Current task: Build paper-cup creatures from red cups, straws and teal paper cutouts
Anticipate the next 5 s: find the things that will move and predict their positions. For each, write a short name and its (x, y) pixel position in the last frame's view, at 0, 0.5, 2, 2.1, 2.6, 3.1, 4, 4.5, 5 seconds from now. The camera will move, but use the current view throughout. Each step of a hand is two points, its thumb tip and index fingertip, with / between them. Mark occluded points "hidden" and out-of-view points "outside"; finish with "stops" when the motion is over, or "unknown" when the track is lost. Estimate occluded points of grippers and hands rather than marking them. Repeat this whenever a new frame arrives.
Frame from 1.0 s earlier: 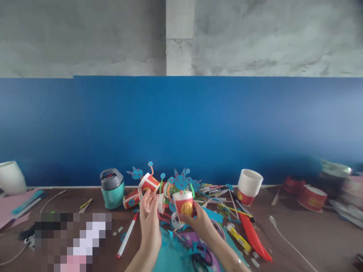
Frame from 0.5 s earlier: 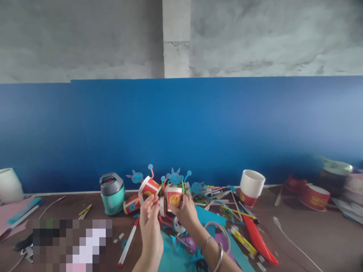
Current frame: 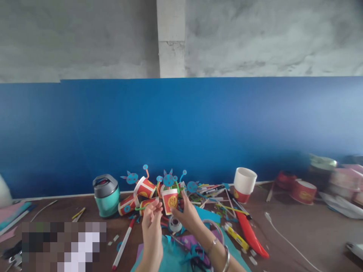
plain red paper cup: (244, 182) (243, 182) (171, 220) (174, 220) (170, 220) (162, 217) (173, 219) (181, 226) (177, 228)
black-handled scissors: (195, 258) (195, 258) (195, 258) (194, 264) (194, 261) (208, 257) (205, 247) (203, 241) (207, 239)
left hand: (161, 208)/(157, 203) (182, 228)/(186, 223) (182, 224)/(170, 208) (183, 227)/(173, 209) (170, 220)/(163, 207) (159, 218)/(156, 207) (177, 221)/(166, 207) (191, 236)/(179, 212) (180, 226)/(170, 211)
right hand: (175, 209)/(180, 192) (250, 177)/(243, 178) (201, 248)/(191, 244) (204, 267)/(188, 245) (203, 269)/(190, 247) (208, 253)/(205, 246) unknown

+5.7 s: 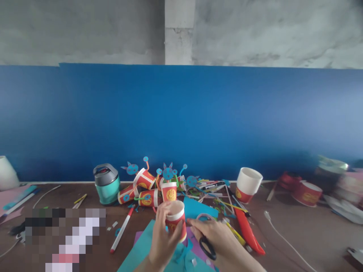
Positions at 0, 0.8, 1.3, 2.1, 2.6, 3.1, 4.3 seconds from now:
black-handled scissors: (202, 240) (203, 243) (204, 229) (200, 245) (200, 242) (198, 251) (198, 251)
left hand: (180, 220)/(176, 213) (180, 224)/(179, 221) (179, 225)/(177, 223) (180, 225)/(179, 226) (180, 224)/(179, 225) (180, 224)/(179, 225) (183, 225)/(181, 233)
right hand: (195, 226)/(189, 228) (196, 236)/(196, 242) (194, 228)/(194, 247) (192, 238)/(197, 248) (192, 233)/(191, 243) (190, 233)/(190, 241) (195, 237)/(194, 242)

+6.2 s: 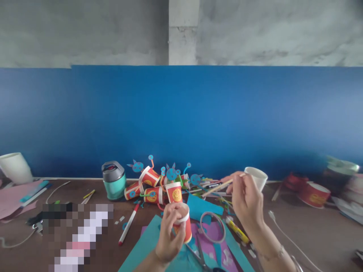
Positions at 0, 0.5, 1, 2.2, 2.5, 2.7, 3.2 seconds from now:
plain red paper cup: (183, 221) (186, 218) (190, 213) (187, 227) (187, 227) (188, 227) (189, 230)
thin wooden stick: (222, 185) (199, 215) (208, 228) (234, 231) (227, 230) (225, 231) (232, 238)
left hand: (181, 222)/(183, 218) (182, 222)/(183, 217) (193, 232)/(182, 203) (191, 244)/(182, 208) (197, 243)/(192, 215) (200, 242)/(194, 216) (202, 248)/(197, 220)
right hand: (232, 176)/(228, 179) (199, 215)/(196, 225) (198, 222)/(199, 235) (198, 228)/(203, 240) (199, 224)/(201, 241) (200, 225)/(204, 241) (202, 230)/(206, 241)

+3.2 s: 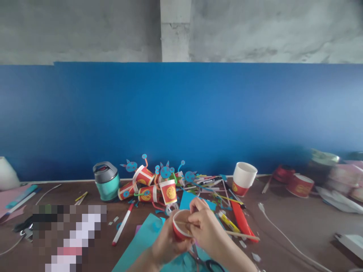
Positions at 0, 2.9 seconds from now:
plain red paper cup: (182, 226) (169, 200)
thin wooden stick: (223, 231) (170, 234)
left hand: (194, 242)/(191, 216) (175, 207)/(166, 195)
right hand: (195, 225)/(198, 235) (176, 269)/outside

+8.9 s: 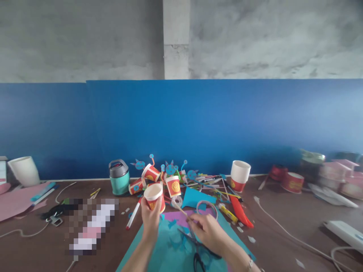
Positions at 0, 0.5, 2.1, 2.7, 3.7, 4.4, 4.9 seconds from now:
plain red paper cup: (155, 199) (164, 200) (179, 213) (181, 213) (165, 200) (172, 202) (175, 205)
black-handled scissors: (198, 249) (197, 248) hidden (196, 229) hidden (194, 231) (194, 231)
thin wooden stick: (192, 221) (223, 213) (223, 213) (223, 213) (223, 213) (200, 205) (204, 226)
left hand: (160, 195)/(154, 192) (167, 199)/(162, 193) (184, 221)/(179, 201) (186, 222)/(183, 206) (168, 201)/(160, 192) (175, 207)/(168, 195) (179, 213)/(173, 197)
right hand: (188, 220)/(189, 227) (211, 253)/(191, 228) unknown

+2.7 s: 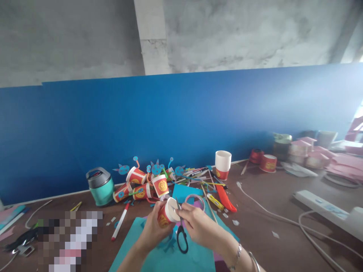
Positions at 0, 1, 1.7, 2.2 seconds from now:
plain red paper cup: (169, 212) (153, 202) (160, 203) (163, 205)
thin wooden stick: (209, 206) (209, 206) (186, 200) (190, 221)
left hand: (174, 220)/(171, 205) (156, 203)/(147, 195) (163, 207)/(155, 196) (167, 212)/(160, 197)

